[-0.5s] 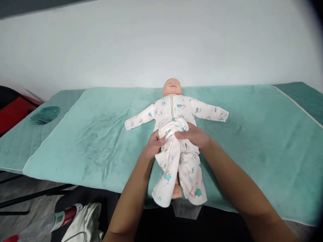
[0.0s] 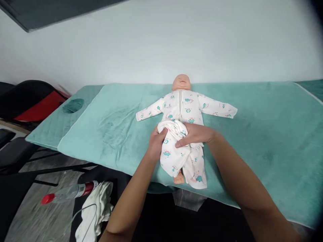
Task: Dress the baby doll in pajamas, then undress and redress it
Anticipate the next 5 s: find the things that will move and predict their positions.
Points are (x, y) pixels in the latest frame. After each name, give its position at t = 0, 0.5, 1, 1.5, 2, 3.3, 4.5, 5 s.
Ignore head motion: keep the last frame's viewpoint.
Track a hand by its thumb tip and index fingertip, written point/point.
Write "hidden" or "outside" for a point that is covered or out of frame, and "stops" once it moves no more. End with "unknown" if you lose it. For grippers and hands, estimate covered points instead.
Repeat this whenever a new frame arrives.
white printed pajama pants: (182, 153) (191, 178) (187, 171) (182, 165) (182, 165) (177, 156) (175, 139) (175, 143)
white printed pajama top: (182, 107) (182, 107) (182, 107) (181, 111) (182, 110) (154, 92) stops
left hand: (169, 127)/(168, 125) (171, 190)/(166, 176) (166, 165)/(167, 157) (173, 122)/(167, 124) (147, 113)/(149, 115) (161, 118)/(159, 120) (166, 107)/(164, 113) (163, 121)/(169, 116)
right hand: (177, 148)/(169, 139) (182, 163)/(176, 157) (181, 156)/(174, 149) (192, 113)/(190, 117) (198, 104)/(199, 111) (196, 136)/(202, 135) (193, 101)/(197, 108) (195, 118)/(194, 117)

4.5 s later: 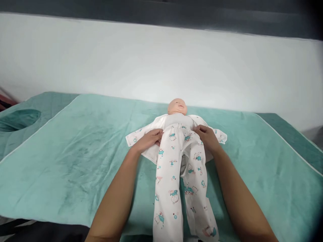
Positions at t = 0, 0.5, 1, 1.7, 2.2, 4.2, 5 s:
white printed pajama pants: (176, 171) (177, 177) (178, 173) (177, 177) (177, 179) (179, 171) (181, 171)
left hand: (166, 134)/(163, 140) (163, 151)/(170, 144) (168, 142)/(166, 140) (164, 132)/(165, 131) (168, 129)/(164, 130) unknown
right hand: (194, 129)/(197, 136) (200, 149)/(195, 146) (195, 138)/(201, 138) (198, 131)/(196, 134) (193, 134)/(198, 136) (190, 133)/(193, 134) (193, 133)/(192, 130)

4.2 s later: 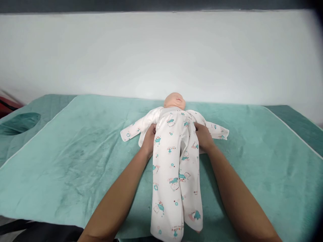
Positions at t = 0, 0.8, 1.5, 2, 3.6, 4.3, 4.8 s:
white printed pajama pants: (176, 171) (178, 172) (177, 173) (179, 173) (183, 173) (178, 170) (178, 170)
right hand: (188, 131)/(191, 131) (190, 131)/(190, 127) (193, 140)/(187, 136) (193, 140)/(189, 142) (188, 139)/(188, 137) (195, 122)/(192, 119) (191, 114)/(190, 120)

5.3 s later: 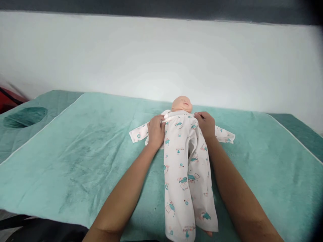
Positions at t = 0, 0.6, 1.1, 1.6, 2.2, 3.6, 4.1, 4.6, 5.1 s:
white printed pajama pants: (186, 173) (186, 175) (182, 171) (191, 172) (187, 178) (190, 200) stops
white printed pajama top: (165, 114) (162, 124) (162, 124) (162, 124) (162, 124) (193, 148) (194, 142) (207, 149) (198, 148)
left hand: (163, 123)/(165, 120) (164, 136)/(166, 139) (172, 137)/(173, 135) unknown
right hand: (197, 114)/(196, 118) (197, 149)/(192, 147) (192, 151)/(187, 145) (195, 158)/(189, 145) (193, 160)/(187, 145) (227, 147)/(223, 147) (217, 140)/(212, 145) (205, 134)/(206, 143) (203, 138)/(202, 145)

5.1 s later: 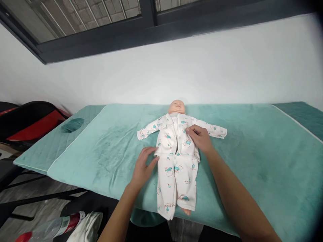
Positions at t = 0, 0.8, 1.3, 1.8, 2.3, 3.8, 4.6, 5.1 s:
left hand: (158, 158)/(159, 150) (162, 125)/(164, 124) (171, 114)/(173, 115) (172, 112)/(173, 113) (174, 114)/(176, 114) (176, 117)/(177, 114) (172, 116)/(176, 115) (174, 115)/(176, 116)
right hand: (187, 129)/(189, 136) (185, 126)/(185, 125) (178, 115)/(181, 121) (179, 113)/(179, 118) (174, 114)/(176, 117) (176, 121)/(173, 113) (179, 117)/(177, 114) (179, 117)/(177, 115)

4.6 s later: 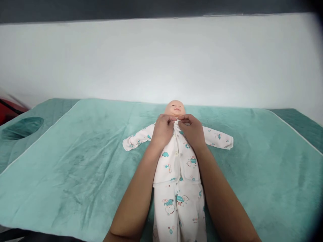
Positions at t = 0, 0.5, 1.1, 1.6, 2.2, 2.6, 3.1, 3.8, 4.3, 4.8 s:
left hand: (173, 122)/(178, 120) (175, 121)/(178, 123) (174, 122)/(177, 118) (174, 133)/(175, 133) (180, 136)/(179, 137) (179, 139)/(180, 138) (180, 137)/(181, 138) (179, 138)/(179, 138) (179, 139)/(177, 138) (182, 141)/(179, 138)
right hand: (181, 124)/(179, 120) (181, 123)/(178, 120) (183, 121)/(182, 118) (179, 142)/(190, 143) (183, 137)/(186, 144) (183, 136)/(185, 144) (183, 137)/(183, 144) (181, 143)/(182, 137) stops

